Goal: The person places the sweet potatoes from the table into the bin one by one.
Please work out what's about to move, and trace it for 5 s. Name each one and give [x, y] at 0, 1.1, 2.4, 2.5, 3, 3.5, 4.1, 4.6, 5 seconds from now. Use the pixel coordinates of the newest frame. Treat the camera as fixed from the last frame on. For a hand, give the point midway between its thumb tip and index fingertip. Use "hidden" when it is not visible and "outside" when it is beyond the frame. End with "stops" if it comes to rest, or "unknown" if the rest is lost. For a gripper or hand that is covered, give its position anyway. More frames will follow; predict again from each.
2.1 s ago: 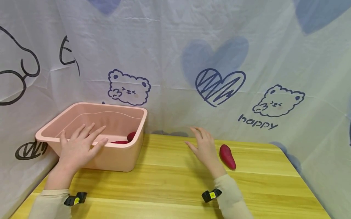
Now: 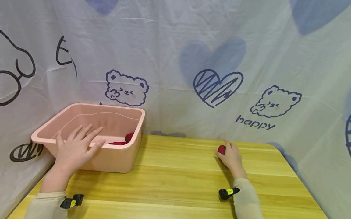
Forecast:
purple-red sweet potato: [225, 155] [225, 155] [219, 147] [218, 146] [209, 144] [199, 142] [187, 138] [173, 135] [164, 130]
right hand: [217, 143] [218, 147] [211, 139] [209, 139] [201, 138] [191, 136] [179, 134] [167, 132] [158, 127]

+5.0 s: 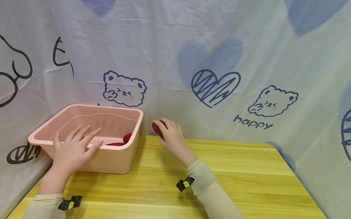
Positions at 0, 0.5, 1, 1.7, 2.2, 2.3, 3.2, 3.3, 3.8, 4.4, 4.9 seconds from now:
purple-red sweet potato: [162, 130] [149, 123] [135, 120] [122, 119] [118, 119] [117, 119] [115, 122] [115, 122] hidden hidden hidden
right hand: [156, 128] [142, 121] [128, 122] [119, 122] [115, 120] stops

